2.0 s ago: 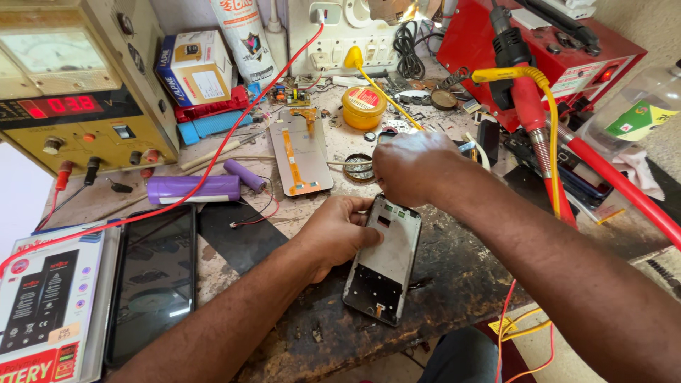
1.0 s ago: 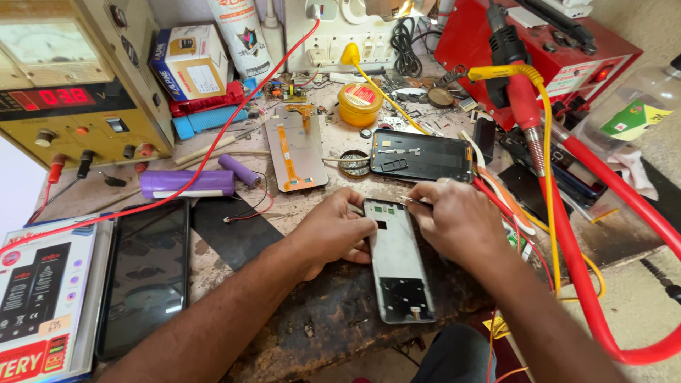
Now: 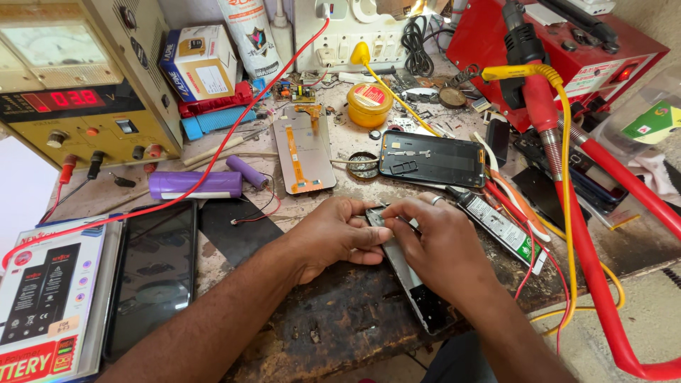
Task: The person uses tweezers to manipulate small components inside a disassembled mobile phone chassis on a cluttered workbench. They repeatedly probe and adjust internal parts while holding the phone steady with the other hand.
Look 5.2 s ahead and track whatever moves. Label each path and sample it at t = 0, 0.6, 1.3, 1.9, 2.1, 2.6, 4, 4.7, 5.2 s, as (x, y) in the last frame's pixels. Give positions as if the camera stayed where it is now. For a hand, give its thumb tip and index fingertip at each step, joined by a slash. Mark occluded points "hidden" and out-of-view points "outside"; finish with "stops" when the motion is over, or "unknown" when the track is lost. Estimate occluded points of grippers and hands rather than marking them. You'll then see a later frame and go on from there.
grey and black phone chassis: (411, 268) (410, 268) (411, 263) (401, 238) (402, 240) (405, 235) (407, 231) stops
left hand: (385, 232)/(386, 213) (384, 232)/(384, 220) (386, 233)/(382, 217) (388, 244)/(376, 194) (388, 258)/(381, 196) (392, 260)/(382, 201) (395, 258)/(379, 196) stops
right hand: (390, 222)/(390, 215) (388, 220)/(389, 212) (397, 216)/(400, 210) (396, 217)/(398, 214) (397, 220)/(397, 216) (387, 238)/(384, 233) (386, 230)/(387, 224) (386, 206)/(388, 203) (386, 217)/(386, 213)

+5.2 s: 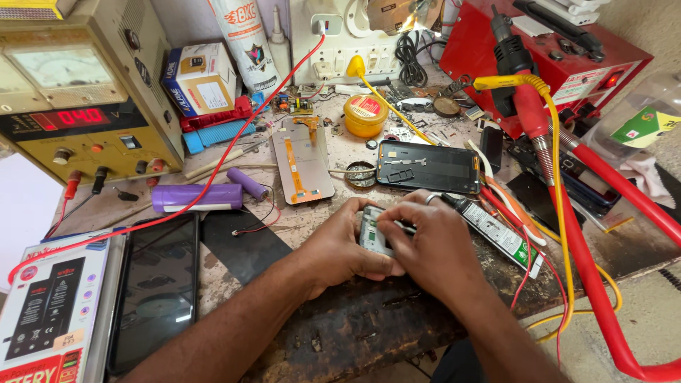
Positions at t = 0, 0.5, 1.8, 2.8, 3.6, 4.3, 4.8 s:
grey and black phone chassis: (408, 238) (411, 240) (420, 245) (410, 231) (396, 243) stops
black metal tweezers: hidden hidden hidden (431, 214) (432, 248) (400, 199) (396, 211)
left hand: (396, 264)/(381, 210) (397, 268)/(387, 213) (405, 273)/(390, 210) (366, 227)/(368, 209) (381, 300)/(333, 214) (375, 294)/(337, 225) (373, 287)/(333, 222)
right hand: (385, 226)/(385, 222) (385, 213)/(390, 212) (386, 217)/(389, 216) (441, 225)/(434, 217) (424, 237)/(428, 201) (373, 221)/(370, 210) (361, 222)/(364, 219)

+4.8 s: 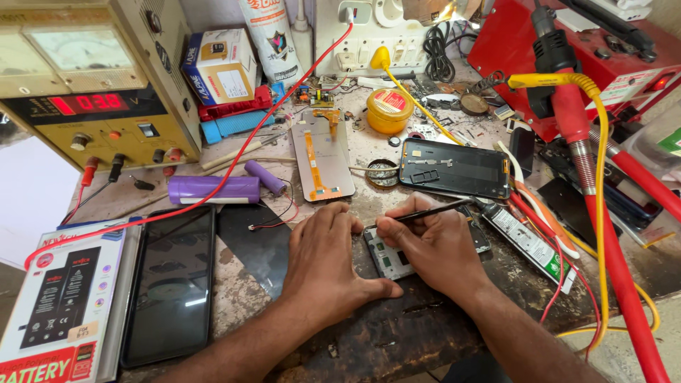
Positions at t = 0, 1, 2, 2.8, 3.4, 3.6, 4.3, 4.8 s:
grey and black phone chassis: (424, 244) (423, 241) (414, 239) (411, 207) (405, 201) (414, 197) (418, 197) (420, 205)
black metal tweezers: (422, 214) (424, 236) (480, 257) (497, 203) hidden hidden hidden hidden
left hand: (395, 293)/(355, 222) (395, 289)/(355, 220) (378, 249)/(385, 211) (385, 186)/(392, 167) (341, 152)/(405, 155) (349, 149)/(420, 148) (371, 158)/(431, 154) (380, 167)/(425, 170)
right hand: (384, 223)/(387, 220) (382, 235)/(387, 232) (465, 271)/(453, 198) (472, 219)/(484, 162) (421, 205)/(407, 168) (423, 200)/(413, 175) (402, 197)/(390, 182) (397, 199)/(388, 189)

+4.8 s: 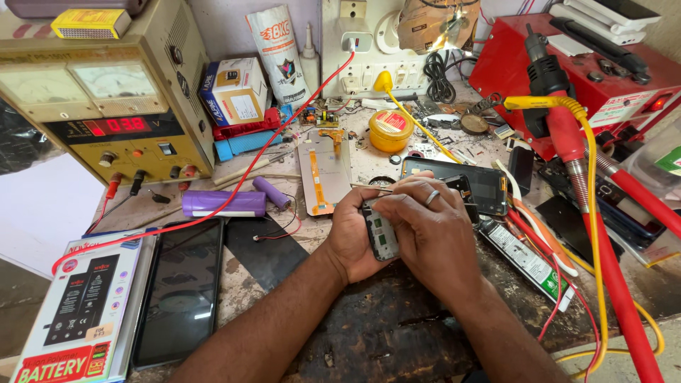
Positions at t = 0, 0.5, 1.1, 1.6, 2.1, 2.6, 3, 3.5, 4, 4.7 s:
grey and black phone chassis: (415, 220) (415, 221) (415, 218) (414, 216) (411, 204) (412, 200) (412, 199) (412, 191) (406, 190) (410, 194)
left hand: (377, 184)/(419, 187) (378, 187)/(434, 179) (379, 187)/(428, 180) (377, 190)/(423, 177) (375, 186)/(415, 169) (372, 185)/(413, 168) (374, 183)/(411, 168) (371, 181)/(416, 186) (371, 184)/(409, 175) (376, 185)/(413, 191)

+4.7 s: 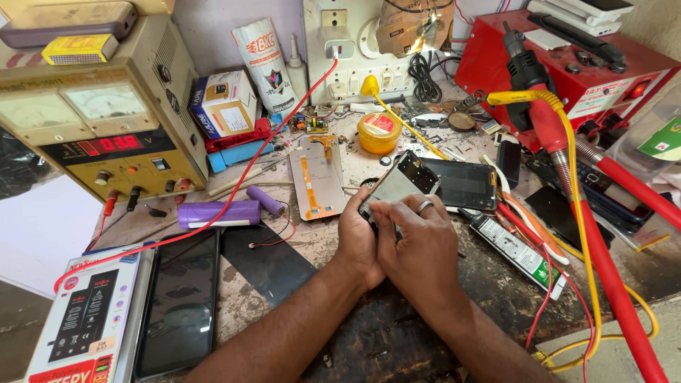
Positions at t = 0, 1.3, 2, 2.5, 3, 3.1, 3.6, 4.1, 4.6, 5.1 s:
grey and black phone chassis: (398, 193) (400, 190) (405, 192) (405, 205) (409, 209) (410, 211) (412, 214) stops
left hand: (364, 186)/(400, 189) (363, 189)/(401, 188) (369, 189)/(402, 187) (375, 195)/(404, 190) (380, 195)/(409, 188) (383, 196)/(413, 189) (386, 198)/(417, 190) (390, 201)/(419, 195) (394, 197)/(429, 189) (391, 197)/(422, 193)
right hand: (378, 213)/(377, 202) (379, 214)/(374, 206) (388, 214)/(385, 206) (402, 201)/(401, 194) (410, 202)/(408, 197) (413, 198)/(410, 193) (419, 201)/(415, 197) (430, 182)/(427, 176) (435, 180)/(431, 175) (425, 197)/(421, 192)

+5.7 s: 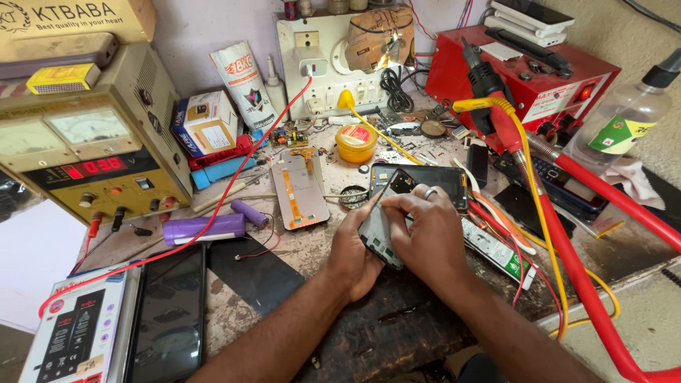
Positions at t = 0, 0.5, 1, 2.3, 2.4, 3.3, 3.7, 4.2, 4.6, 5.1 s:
grey and black phone chassis: (390, 218) (391, 220) (387, 219) (405, 230) (404, 231) (388, 244) (383, 249) (383, 250) (382, 251) (377, 244)
left hand: (365, 203)/(391, 193) (366, 206)/(394, 196) (363, 203)/(392, 195) (385, 221)/(395, 188) (384, 224)/(397, 178) (344, 189)/(376, 185) (330, 194)/(375, 183) (333, 195)/(379, 183) (337, 196)/(381, 187) (339, 198)/(381, 187)
right hand: (392, 211)/(385, 201) (399, 203)/(393, 197) (394, 203)/(389, 199) (412, 182)/(410, 172) (410, 182)/(408, 173) (373, 195)/(368, 185) (360, 216)/(358, 209) (358, 218)/(353, 210) (358, 212)/(355, 204) (363, 212)/(359, 204)

